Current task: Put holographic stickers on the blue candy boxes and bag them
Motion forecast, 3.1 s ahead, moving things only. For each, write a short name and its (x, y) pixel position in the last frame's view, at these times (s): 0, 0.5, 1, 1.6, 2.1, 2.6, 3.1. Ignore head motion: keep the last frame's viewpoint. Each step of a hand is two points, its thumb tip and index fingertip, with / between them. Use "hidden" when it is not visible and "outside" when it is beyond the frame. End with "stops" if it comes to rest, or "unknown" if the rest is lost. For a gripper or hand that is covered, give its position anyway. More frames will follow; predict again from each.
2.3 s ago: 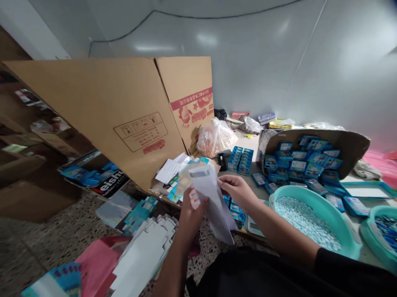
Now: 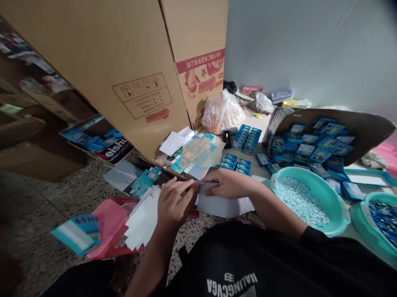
white sticker backing sheet: (223, 203) (246, 182) (257, 166) (262, 163) stops
small holographic sticker: hidden (218, 175) (213, 171) (240, 179) (243, 186) (244, 188) (244, 190)
left hand: (195, 192)/(201, 186) (212, 181)/(210, 181) (216, 169)/(209, 167) (240, 175)/(237, 172) (243, 184)/(241, 184) (241, 185)/(240, 186) (240, 187)/(235, 185)
right hand: (207, 193)/(199, 194) (239, 166)/(237, 166) (255, 147)/(261, 137) (242, 182)/(243, 185) (246, 187)/(247, 193) (249, 187)/(247, 185) (247, 187)/(249, 190)

